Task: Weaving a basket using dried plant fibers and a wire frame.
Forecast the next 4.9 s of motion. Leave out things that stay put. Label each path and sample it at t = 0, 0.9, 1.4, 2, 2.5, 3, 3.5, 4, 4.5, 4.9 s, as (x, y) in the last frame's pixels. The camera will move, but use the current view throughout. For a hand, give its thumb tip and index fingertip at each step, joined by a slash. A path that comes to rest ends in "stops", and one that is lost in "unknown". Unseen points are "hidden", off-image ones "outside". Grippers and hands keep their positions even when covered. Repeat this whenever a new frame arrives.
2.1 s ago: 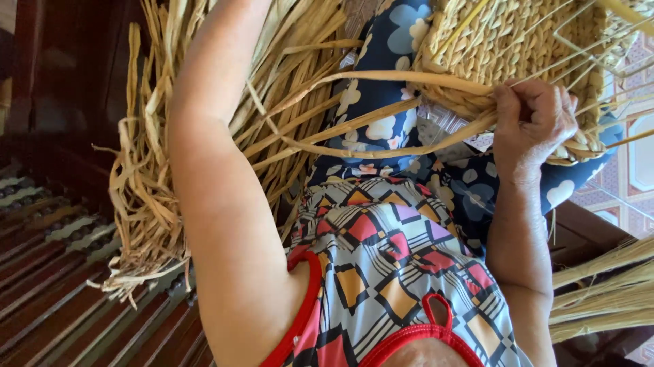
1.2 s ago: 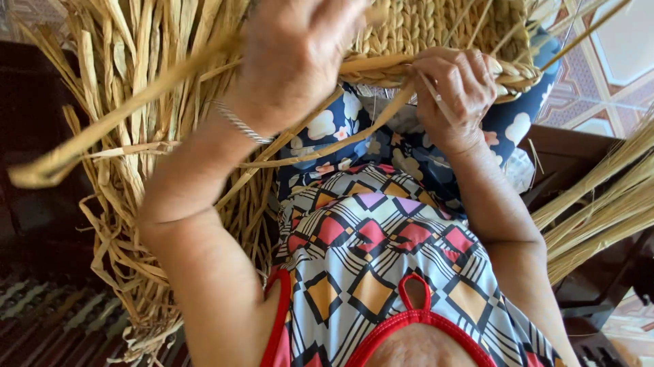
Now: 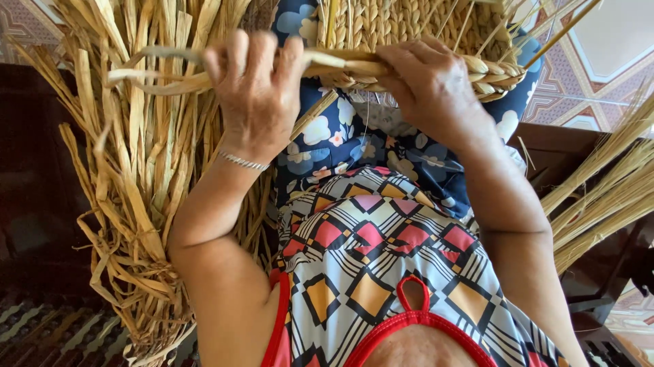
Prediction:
woven basket on wire frame: (419, 39) (423, 36) (424, 38) (425, 41) (425, 33) (430, 28) (425, 32) stops
long dried fiber strand: (240, 63) (276, 39) (276, 73) (268, 66) hidden hidden hidden hidden hidden hidden
left hand: (313, 43)/(296, 42) (371, 96)/(372, 94) (307, 59)/(301, 61) (318, 120)/(307, 94) (345, 77)/(342, 62) (337, 74)/(344, 76) (324, 62)/(318, 49) (326, 124)/(308, 97) (241, 72)/(222, 81) outside
right hand: (379, 72)/(382, 52) (392, 47)/(393, 46) (385, 43)/(391, 54) (373, 47)/(368, 39) (377, 58)/(380, 48) (373, 41)/(381, 44) (363, 39)/(372, 57) (368, 29)/(374, 7) (352, 40)/(355, 41) (349, 32)/(352, 33)

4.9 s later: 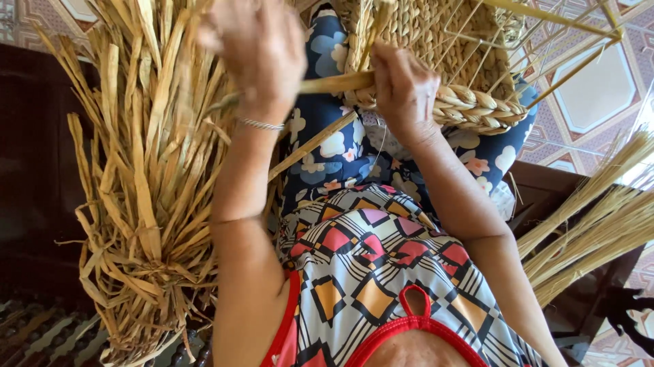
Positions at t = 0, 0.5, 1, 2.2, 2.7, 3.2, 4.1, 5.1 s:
woven basket on wire frame: (445, 59) (442, 60) (434, 67) (448, 66) outside (457, 39) (456, 58) (442, 50)
left hand: (292, 12)/outside (363, 47)/(368, 12) (238, 23)/(263, 31) (330, 25)/outside outside outside (360, 44)/outside (529, 82)/(537, 84)
right hand: (376, 54)/(378, 55) (358, 65)/(363, 61) (353, 54)/(363, 43) (372, 50)/(377, 49) unknown

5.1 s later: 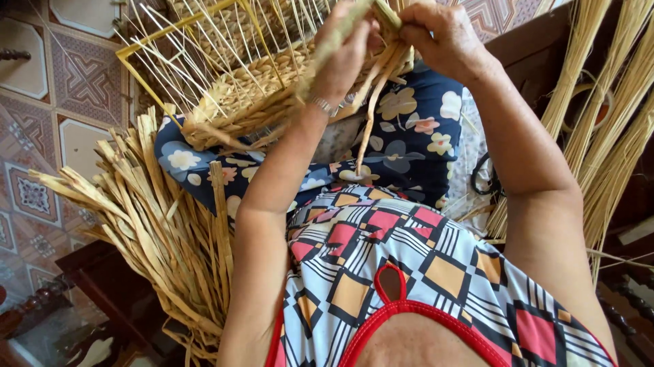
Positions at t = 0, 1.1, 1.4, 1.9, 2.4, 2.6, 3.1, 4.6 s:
woven basket on wire frame: (276, 63) (287, 75) (284, 76) (284, 74) (287, 72) (286, 70) (288, 67) (293, 65)
left hand: (367, 22)/(376, 16) (380, 107)/(400, 96) (349, 59)/(354, 52) (384, 37)/(378, 35) (381, 93)/(373, 67) (346, 68)/(332, 62) (336, 97)/(351, 71) (315, 93)/(305, 90)
right hand: (406, 32)/(402, 27) (391, 39)/(391, 36) (394, 48)/(388, 43) (399, 50)/(402, 42) (391, 42)/(393, 45) (390, 53)/(391, 47) (387, 35)/(392, 24) (366, 59)/(374, 58)

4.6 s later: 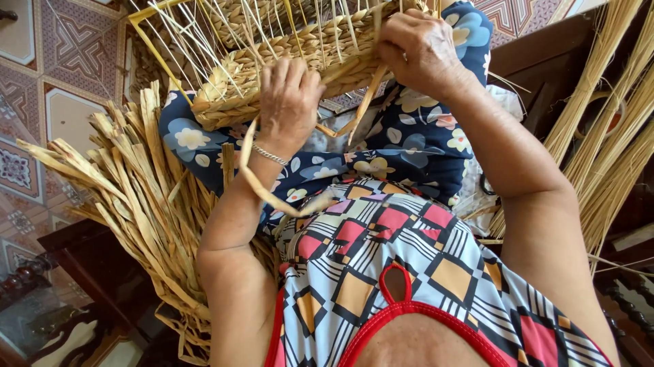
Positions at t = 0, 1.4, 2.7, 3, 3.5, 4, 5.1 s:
woven basket on wire frame: (301, 51) (300, 50) (301, 59) (301, 66) (299, 65) (301, 57) (306, 51)
left hand: (323, 82)/(313, 78) (360, 60)/(358, 47) (308, 76)/(304, 76) (241, 109)/(230, 112) (217, 141)/(206, 154) (190, 91)/(185, 91) (342, 59)/(341, 49)
right hand: (378, 50)/(387, 49) (374, 46)/(377, 38) (367, 40)/(365, 44) (369, 46)/(366, 40) (368, 40)/(366, 35) (370, 39)/(369, 38) (368, 24)/(375, 18)

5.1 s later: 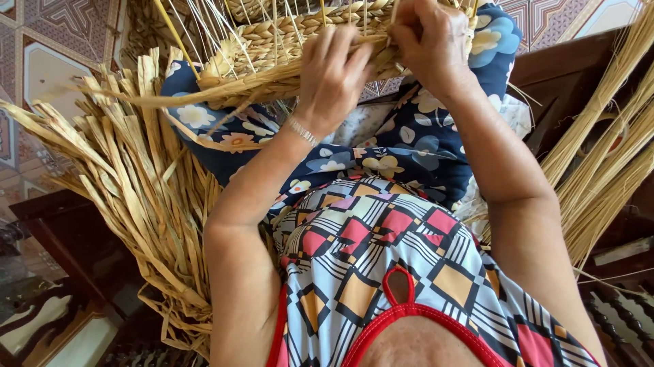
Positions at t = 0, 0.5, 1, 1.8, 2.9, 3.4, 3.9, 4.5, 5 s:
woven basket on wire frame: (327, 46) (328, 39) (330, 34) (340, 43) (336, 47) stops
long dried fiber strand: (235, 88) (224, 72) (265, 15) (257, 67) hidden hidden hidden hidden hidden
left hand: (364, 59)/(366, 49) (292, 36)/(272, 33) (378, 6)/(370, 9) (327, 61)/(321, 61) (354, 74)/(345, 70) (341, 70)/(344, 63) (357, 15)/(353, 16) (312, 55)/(308, 45) (333, 108)/(322, 92)
right hand: (396, 26)/(405, 21) (379, 47)/(373, 34) (389, 38)/(386, 31) (371, 37)/(383, 44) (373, 54)/(362, 41) (369, 44)/(375, 37) (370, 45)/(369, 38) (361, 53)/(358, 53) (353, 33)/(352, 16)

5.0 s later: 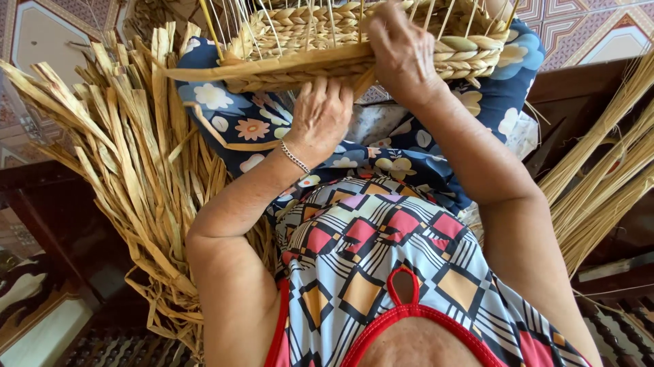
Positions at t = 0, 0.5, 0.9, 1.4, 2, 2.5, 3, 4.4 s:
woven basket on wire frame: (358, 39) (358, 36) (361, 35) (361, 36) (364, 37) (371, 39) (378, 34) (387, 35)
left hand: (349, 104)/(339, 87) (370, 49)/(369, 29) (353, 28)/(357, 25) (354, 21)/outside (363, 47)/(348, 28) (334, 75)/(334, 70) (324, 60)/(332, 77) (308, 119)/(296, 117)
right hand: (378, 31)/(380, 13) (378, 38)/(381, 35) (383, 19)/(386, 12) (371, 43)/(374, 54) (383, 38)/(376, 28) (374, 31)/(383, 12) (382, 30)/(388, 13) (376, 26)/(384, 16)

